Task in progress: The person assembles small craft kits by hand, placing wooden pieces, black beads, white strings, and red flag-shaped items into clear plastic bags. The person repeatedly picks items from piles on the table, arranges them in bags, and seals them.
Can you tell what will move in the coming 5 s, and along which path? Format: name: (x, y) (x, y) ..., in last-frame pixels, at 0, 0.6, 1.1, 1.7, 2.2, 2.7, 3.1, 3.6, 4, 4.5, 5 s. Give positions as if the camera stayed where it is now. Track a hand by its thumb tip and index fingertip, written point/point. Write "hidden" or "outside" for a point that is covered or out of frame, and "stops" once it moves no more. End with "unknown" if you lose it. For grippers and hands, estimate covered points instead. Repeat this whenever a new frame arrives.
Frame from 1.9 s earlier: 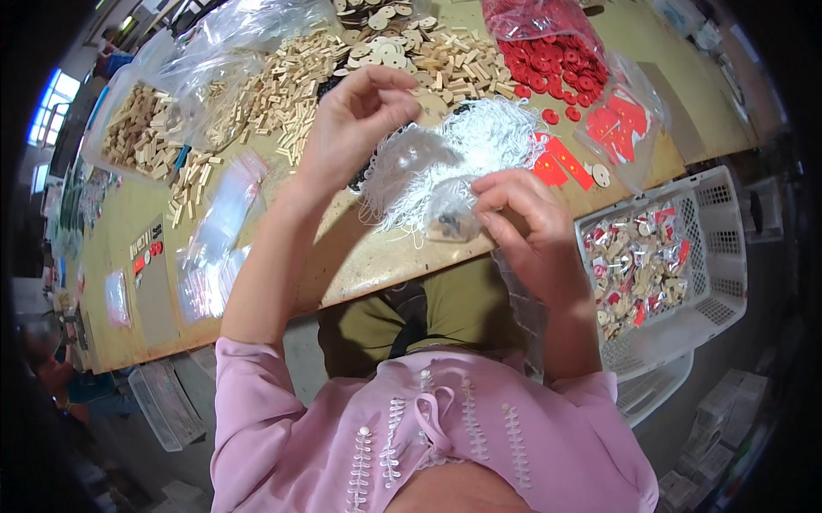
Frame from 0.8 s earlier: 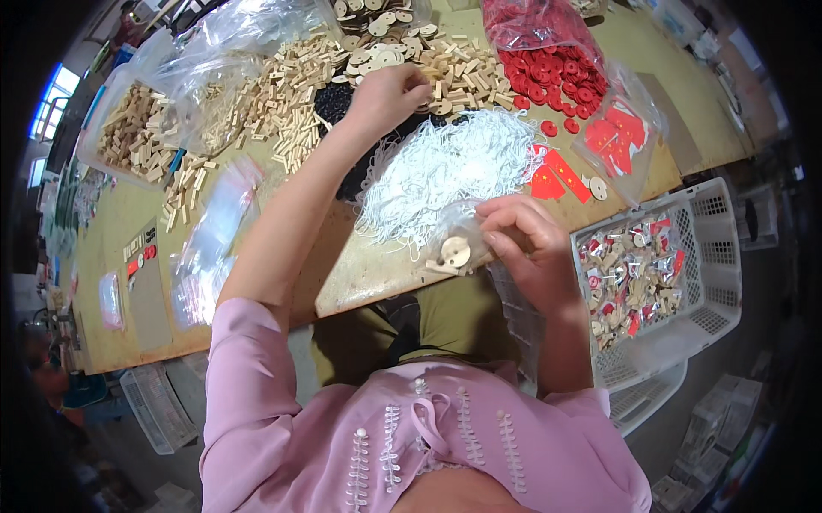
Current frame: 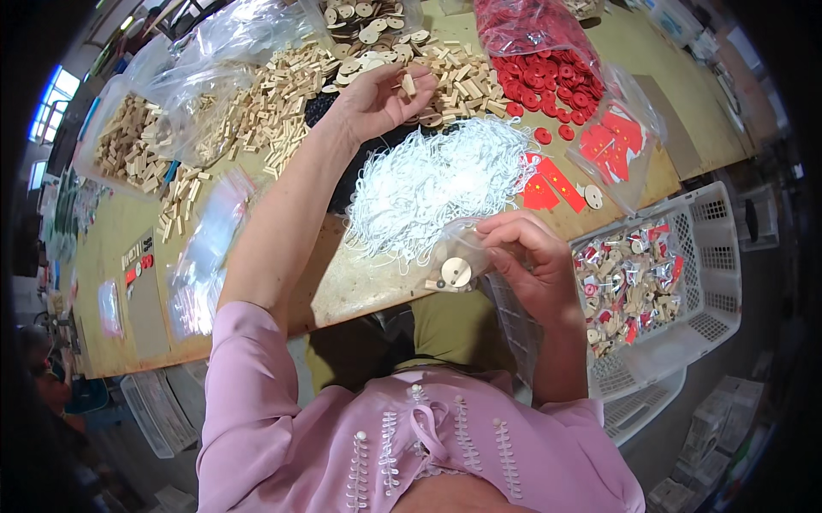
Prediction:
small clear zip bag: (456, 256) (454, 257) (455, 254) (423, 241) (392, 242) (393, 242) (403, 233) (449, 227) (475, 225) (479, 221) (516, 230)
round wooden disc: (456, 272) (453, 272) (454, 269) (427, 253) hidden hidden hidden hidden hidden hidden hidden
handful of small wooden blocks: (408, 85) hidden hidden (391, 141) (386, 183) (386, 202) (408, 215) (452, 232) (471, 238) (476, 233) (513, 238)
single small wooden block: hidden hidden hidden hidden hidden hidden hidden hidden (451, 78) (497, 199) hidden
left hand: (398, 62)/(424, 68) (431, 76)/(420, 70) (404, 49)/(412, 62) (356, 103)/(406, 96) (330, 128)/(404, 124) (319, 123)/(393, 117) (331, 101)/(390, 100) (441, 91)/(443, 78) (457, 85)/(456, 75) (493, 202)/(514, 170) (490, 118)/(496, 113)
right hand: (487, 251)/(490, 245) (484, 252)/(485, 246) (485, 251)/(489, 245) (455, 243)/(452, 235) (409, 241)/(404, 232) (410, 241)/(407, 230) (421, 241)/(416, 231) (470, 252)/(467, 243) (500, 238)/(503, 230) (508, 227)/(509, 221) (540, 241)/(541, 235)

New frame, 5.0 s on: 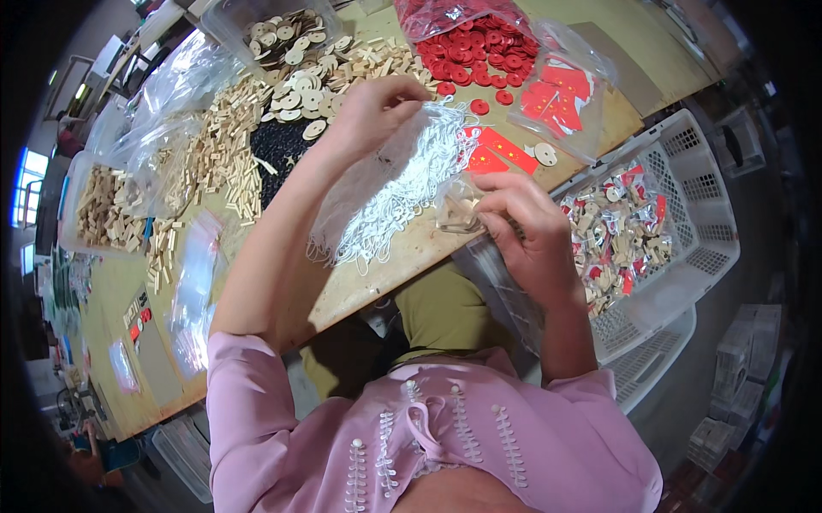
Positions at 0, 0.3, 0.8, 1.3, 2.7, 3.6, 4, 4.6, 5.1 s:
small clear zip bag: (459, 208) (458, 205) (465, 204) (460, 212) (331, 263) (317, 261) (316, 270) stops
handful of small wooden blocks: (457, 217) (460, 215) (462, 213) (459, 225) (337, 281) (327, 285) hidden hidden hidden
pair of red plastic wheels: (492, 103) (492, 103) (499, 90) (464, 101) (318, 271) (307, 273) (305, 282) (307, 283) (311, 280)
red flag sticker strip: (510, 150) (510, 150) (510, 150) (510, 150) (510, 150) (518, 154) (502, 170) (491, 176) (484, 198)
left hand: (417, 104)/(423, 97) (482, 108)/(481, 96) (503, 96)/(498, 84) (459, 116)/(462, 103) (297, 214)/(312, 197) (301, 268)/(300, 273) (302, 277)/(301, 280) (305, 282)/(305, 283) (308, 283)/(307, 282)
right hand: (486, 213)/(486, 207) (483, 214)/(486, 206) (492, 218)/(495, 208) (496, 218)/(497, 209) (359, 248)/(355, 240) (512, 151)/(528, 144) (512, 165)/(521, 170) (507, 225)/(505, 188) (492, 240)/(487, 178)

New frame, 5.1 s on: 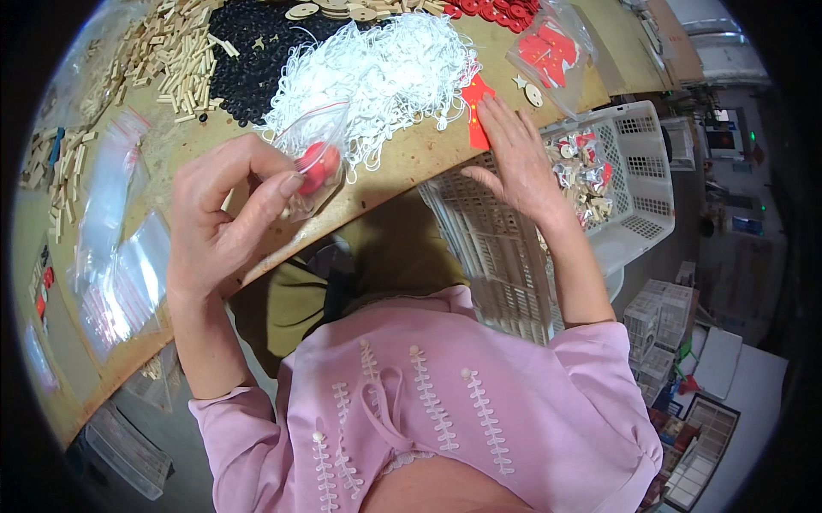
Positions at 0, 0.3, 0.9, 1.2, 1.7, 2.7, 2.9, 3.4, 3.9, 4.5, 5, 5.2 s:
small clear zip bag: (315, 158) (315, 160) (318, 160) (321, 160) (324, 164) (317, 158) (313, 164) (315, 175) (299, 180) (316, 232) (342, 257) (359, 247)
pair of red plastic wheels: (316, 167) (317, 167) (322, 168) (323, 167) (323, 168) (320, 161) (318, 166) hidden hidden (309, 247) (328, 239) (335, 236)
red flag sticker strip: (479, 122) (480, 134) (480, 130) (482, 127) (480, 130) (469, 101) (447, 65) (316, 155) (338, 112) (326, 216) (343, 247) (369, 245)
left hand: (291, 180)/(286, 181) (297, 179)/(288, 180) (304, 181)/(295, 188) (305, 182)/(294, 187) (310, 182)/(298, 187) (312, 163)/(305, 177) (314, 164)/(315, 176) (318, 167)/(304, 165) (300, 205)/(294, 193) (307, 197)/(297, 191) (339, 273)/(330, 264) (345, 268)/(336, 259)
right hand: (468, 168)/(481, 104) (480, 161)/(484, 116) (486, 141)/(486, 132) (491, 136)/(485, 130) (494, 129)/(489, 129) (495, 100)/(500, 100) (447, 128)/(456, 117) (342, 145)/(324, 107) (402, 74)/(371, 56) (337, 185)/(330, 187) (367, 268)/(357, 259) (374, 256)/(375, 247)

